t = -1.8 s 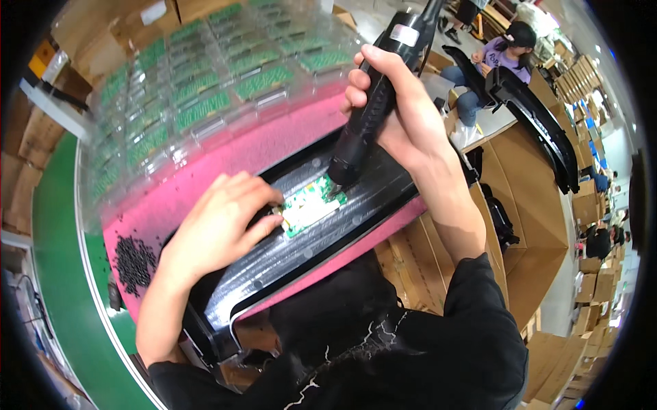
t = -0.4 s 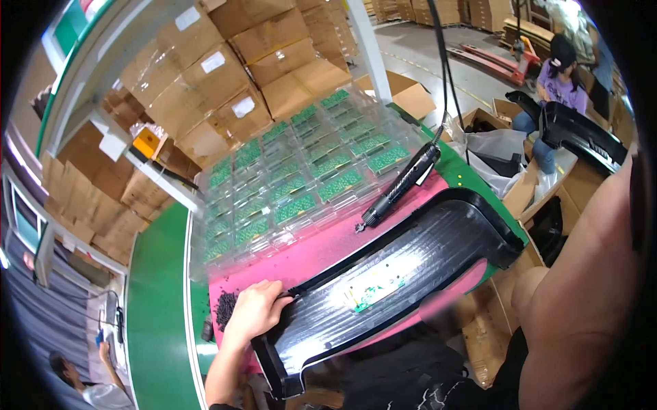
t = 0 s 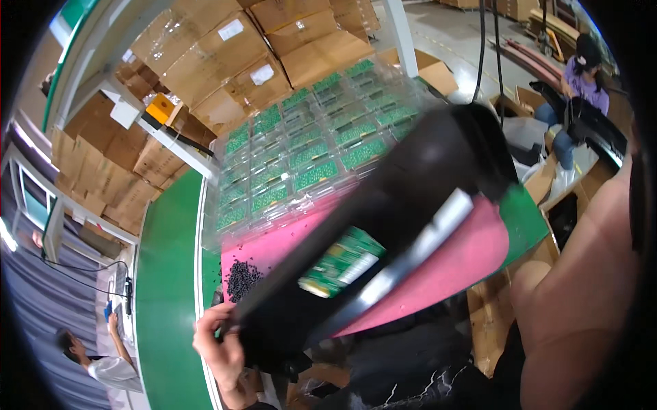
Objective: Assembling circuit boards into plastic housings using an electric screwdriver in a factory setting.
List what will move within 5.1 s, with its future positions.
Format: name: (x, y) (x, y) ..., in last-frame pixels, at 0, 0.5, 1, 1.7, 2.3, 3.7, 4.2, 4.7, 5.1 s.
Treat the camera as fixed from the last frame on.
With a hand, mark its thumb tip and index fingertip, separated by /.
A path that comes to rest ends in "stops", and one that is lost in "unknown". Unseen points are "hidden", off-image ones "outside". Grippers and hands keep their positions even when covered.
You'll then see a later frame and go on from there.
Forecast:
black plastic housing with circuit board: (359, 246) (133, 317) (172, 350) stops
black plastic housing: (597, 131) (597, 131) (597, 131) (613, 157) (457, 202) (378, 262) stops
green circuit board: hidden hidden hidden hidden hidden (248, 116) (295, 200) (366, 223) (375, 246)
left hand: (229, 324)/(219, 314) (156, 353)/(152, 341) (151, 322)/(156, 317) (245, 236)/(224, 221) (276, 225)/(266, 217) (315, 248)/(307, 241) (313, 240)/(288, 195) (352, 250)/(345, 218) (357, 278)/(352, 246)
right hand: (528, 336)/(561, 323) (378, 344)/(411, 339) (559, 109)/(564, 79) (618, 161)/(617, 143) (503, 246)/(458, 231) (261, 118)/(247, 94) (304, 215)/(309, 139) (406, 227)/(396, 191) (416, 250)/(398, 221)

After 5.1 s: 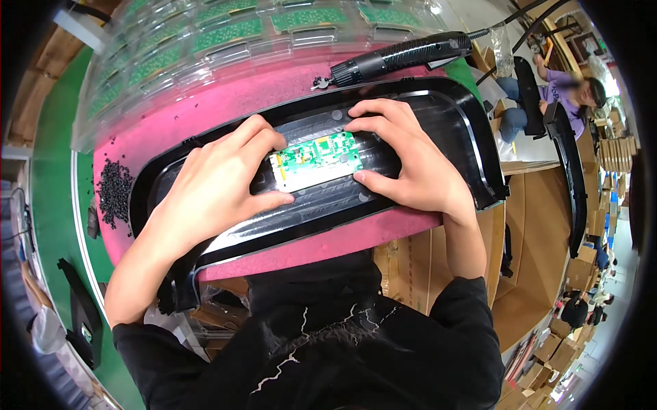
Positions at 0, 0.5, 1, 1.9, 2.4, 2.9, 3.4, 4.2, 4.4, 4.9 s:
black electric screwdriver: (400, 57) (400, 57) (400, 57) (354, 6) (347, 38) (418, 111) (400, 141) (430, 93) (456, 62) (455, 71)
green circuit board: (316, 161) (309, 162) (309, 164) (299, 164) stops
left hand: (275, 200)/(273, 150) (276, 201)/(271, 147) (278, 208)/(275, 142) (268, 196)/(261, 139) (242, 129)/(229, 106) (246, 148)/(251, 146) (254, 155)/(256, 145) (248, 145)/(238, 141) (256, 156)/(242, 151) (261, 186)/(259, 172)
right hand: (366, 174)/(351, 128) (358, 175)/(349, 129) (368, 167)/(359, 115) outside outside unknown

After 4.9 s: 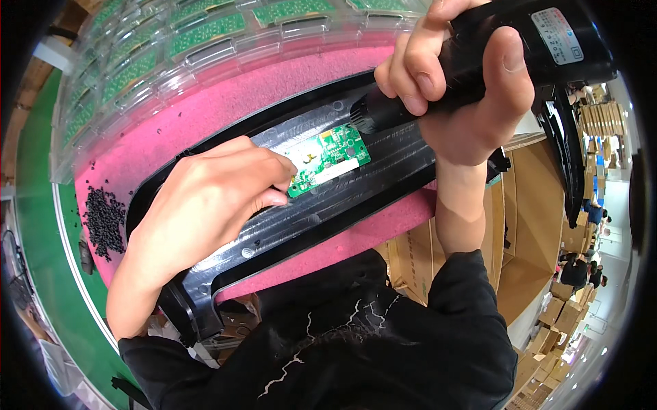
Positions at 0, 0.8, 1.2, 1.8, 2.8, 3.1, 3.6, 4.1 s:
black electric screwdriver: (477, 64) (505, 190) (416, 217) (159, 287) (317, 29) (398, 141) (336, 203) (317, 197)
left hand: (273, 196)/(270, 182) (281, 180)/(276, 164) (270, 155)/(268, 141) (273, 170)/(270, 158) (259, 213)/(269, 201) (267, 161)/(267, 152) (268, 164)/(273, 150) (261, 159)/(270, 144)

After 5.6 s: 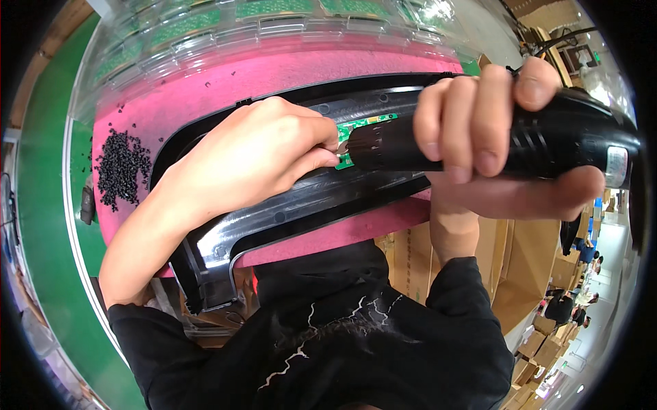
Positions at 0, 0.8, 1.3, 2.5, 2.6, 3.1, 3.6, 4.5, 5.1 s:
black electric screwdriver: (491, 138) (514, 98) (517, 117) (511, 97) (517, 103) (451, 77) (429, 56) stops
black plastic housing: (328, 174) (328, 174) (328, 174) (328, 174) (328, 174) (328, 174) (341, 140) (11, 237) (41, 245)
green circuit board: (359, 135) (359, 135) (359, 135) (359, 135) (359, 135) (359, 135) (357, 138) hidden (40, 274)
black plastic housing: (572, 182) (572, 182) (572, 182) (572, 182) (572, 182) (572, 182) (572, 182) (570, 173) (561, 169)
left hand: (328, 162)/(318, 144) (304, 165)/(318, 128) (303, 162)/(318, 127) (305, 162)/(320, 129) (307, 162)/(322, 130) (309, 157)/(320, 127) (251, 111)/(248, 84) (40, 302)/(28, 285) (37, 291)/(41, 276)
right hand: (574, 196)/(459, 60) (540, 90)/(480, 62) (567, 134)/(506, 76) (524, 104)/(457, 60) (533, 101)/(468, 63) (502, 27)/(474, 33) (545, 114)/(546, 84) (573, 181)/(584, 182) (566, 179)/(572, 172)

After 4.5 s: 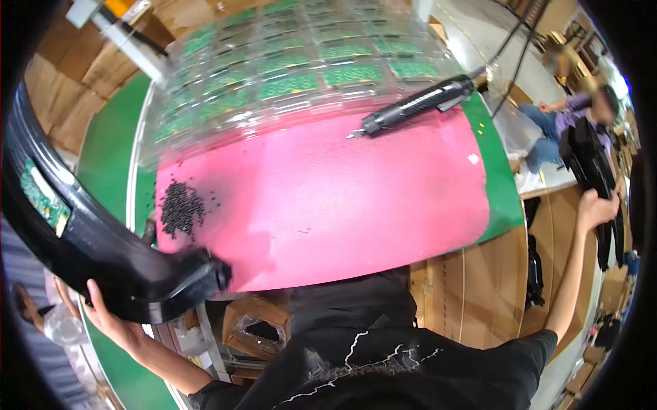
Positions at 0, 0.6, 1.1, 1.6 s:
black plastic housing: (77, 231) (99, 250) (87, 257) (87, 257)
green circuit board: (44, 197) (93, 270) (88, 261) (88, 261)
black plastic housing: (595, 184) (592, 185) (575, 160) (398, 200)
left hand: (93, 281)/(85, 268) (86, 281)/(93, 273) (92, 208)/(76, 197) unknown
right hand: (601, 193)/(611, 190) (599, 194)/(603, 183) (575, 187)/(568, 155) (385, 247)/(348, 225)

